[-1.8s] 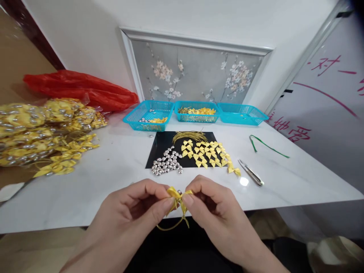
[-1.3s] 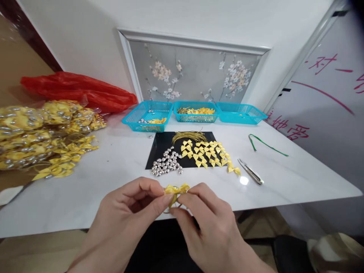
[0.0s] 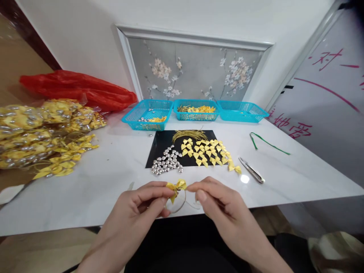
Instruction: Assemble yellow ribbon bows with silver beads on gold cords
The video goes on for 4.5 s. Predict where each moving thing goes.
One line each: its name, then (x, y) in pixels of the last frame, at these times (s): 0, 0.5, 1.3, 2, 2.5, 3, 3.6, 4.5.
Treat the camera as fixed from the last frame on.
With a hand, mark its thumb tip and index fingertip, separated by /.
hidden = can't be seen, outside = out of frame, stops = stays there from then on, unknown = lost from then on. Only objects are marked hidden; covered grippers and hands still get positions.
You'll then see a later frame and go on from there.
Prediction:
yellow ribbon bow with silver bead and gold loop: (177, 188) (174, 187) (175, 191) (175, 195) (176, 198) (174, 195) (175, 198) (176, 200)
needle with yellow thread: (192, 205) (181, 198) (179, 200) (180, 209) (182, 212) (180, 210) (180, 213) (180, 217)
left hand: (170, 196)/(176, 197) (169, 193)/(176, 196) (176, 196)/(179, 203) (172, 195)/(176, 203) (173, 197)/(177, 202) (172, 197)/(177, 201) (168, 199)/(174, 201) (171, 199)/(178, 209)
right hand: (200, 192)/(187, 197) (184, 201)/(174, 212) (193, 197)/(178, 202) (193, 194)/(177, 198) (193, 194)/(180, 205) (189, 194)/(177, 193) (196, 195)/(181, 201) (189, 197)/(178, 208)

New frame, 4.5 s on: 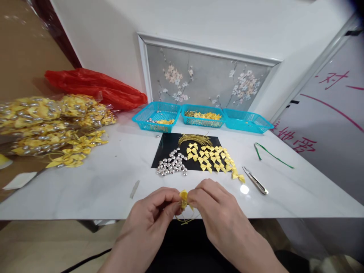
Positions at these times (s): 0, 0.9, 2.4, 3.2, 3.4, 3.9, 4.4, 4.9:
yellow ribbon bow with silver bead and gold loop: (184, 199) (183, 198) (187, 195) (187, 197) (188, 195) (183, 203) (188, 215) (196, 218)
needle with yellow thread: (188, 216) hidden (202, 176) (199, 179) (199, 180) (197, 183) (235, 167) (266, 170)
left hand: (179, 198)/(186, 209) (172, 205)/(192, 202) (180, 199)/(179, 203) (187, 188)/(181, 190) (194, 192)/(185, 201) (188, 202)/(185, 194) (190, 209)/(185, 212) (193, 207)/(194, 217)
right hand: (197, 198)/(186, 208) (192, 199)/(181, 202) (209, 175)/(203, 176) (189, 196)/(193, 217) (191, 198)/(202, 221) (208, 187)/(193, 193) (253, 152)/(249, 144) (297, 146)/(297, 137)

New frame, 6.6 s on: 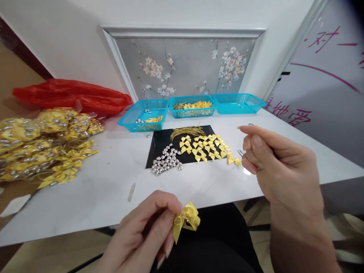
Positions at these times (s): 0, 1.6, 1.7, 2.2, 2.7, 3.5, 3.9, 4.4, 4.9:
yellow ribbon bow with silver bead and gold loop: hidden (177, 198) (182, 200) (194, 198) (189, 198) (187, 198) (186, 195) (183, 188) (196, 192)
metal thread snips: (241, 153) (241, 153) (241, 153) (251, 158) (268, 155) (209, 200) (214, 192) (247, 152) (256, 159)
needle with yellow thread: (236, 166) (265, 202) (251, 196) (210, 178) (213, 178) (211, 178) stops
right hand: (250, 137)/(241, 129) (290, 184)/(282, 165) (253, 164)/(249, 151) (257, 159)/(254, 160) (256, 164)/(250, 169) (210, 197)/(195, 202) (214, 190)/(202, 201) (251, 155)/(245, 155) (202, 190)/(200, 202)

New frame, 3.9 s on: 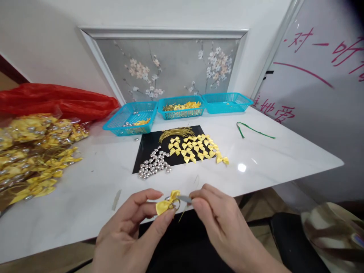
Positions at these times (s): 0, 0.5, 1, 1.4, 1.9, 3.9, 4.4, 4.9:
yellow ribbon bow with silver bead and gold loop: (169, 202) (166, 195) (177, 199) (177, 199) (174, 202) (162, 214) (157, 216) (156, 216)
metal thread snips: (188, 199) (234, 152) (238, 159) stops
left hand: (168, 207)/(155, 197) (169, 196)/(158, 189) (176, 198)/(173, 187) (160, 205)/(164, 192) (172, 200)/(171, 198) (159, 221)/(160, 219) unknown
right hand: (195, 195)/(185, 207) (238, 155)/(233, 154) (183, 196)/(181, 209) (184, 191)/(185, 208) (182, 197)/(181, 213) (163, 209)/(171, 229) (168, 213)/(162, 231) (167, 212)/(163, 230)

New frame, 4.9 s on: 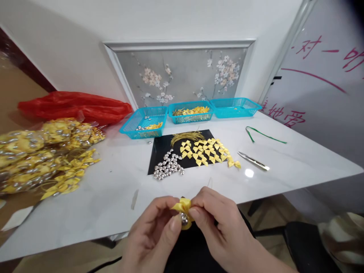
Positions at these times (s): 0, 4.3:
needle with yellow thread: (210, 183) (208, 192)
left hand: (182, 210)/(181, 208) (126, 198)/(144, 194)
right hand: (193, 207)/(190, 223) (210, 181)/(211, 190)

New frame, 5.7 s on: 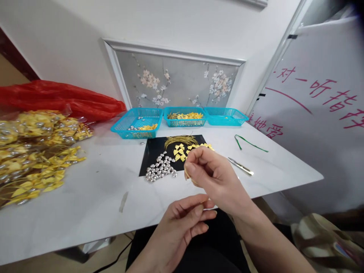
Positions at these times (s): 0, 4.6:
needle with yellow thread: (187, 174) (187, 243)
right hand: (185, 165)/(190, 170) (199, 208)/(199, 230)

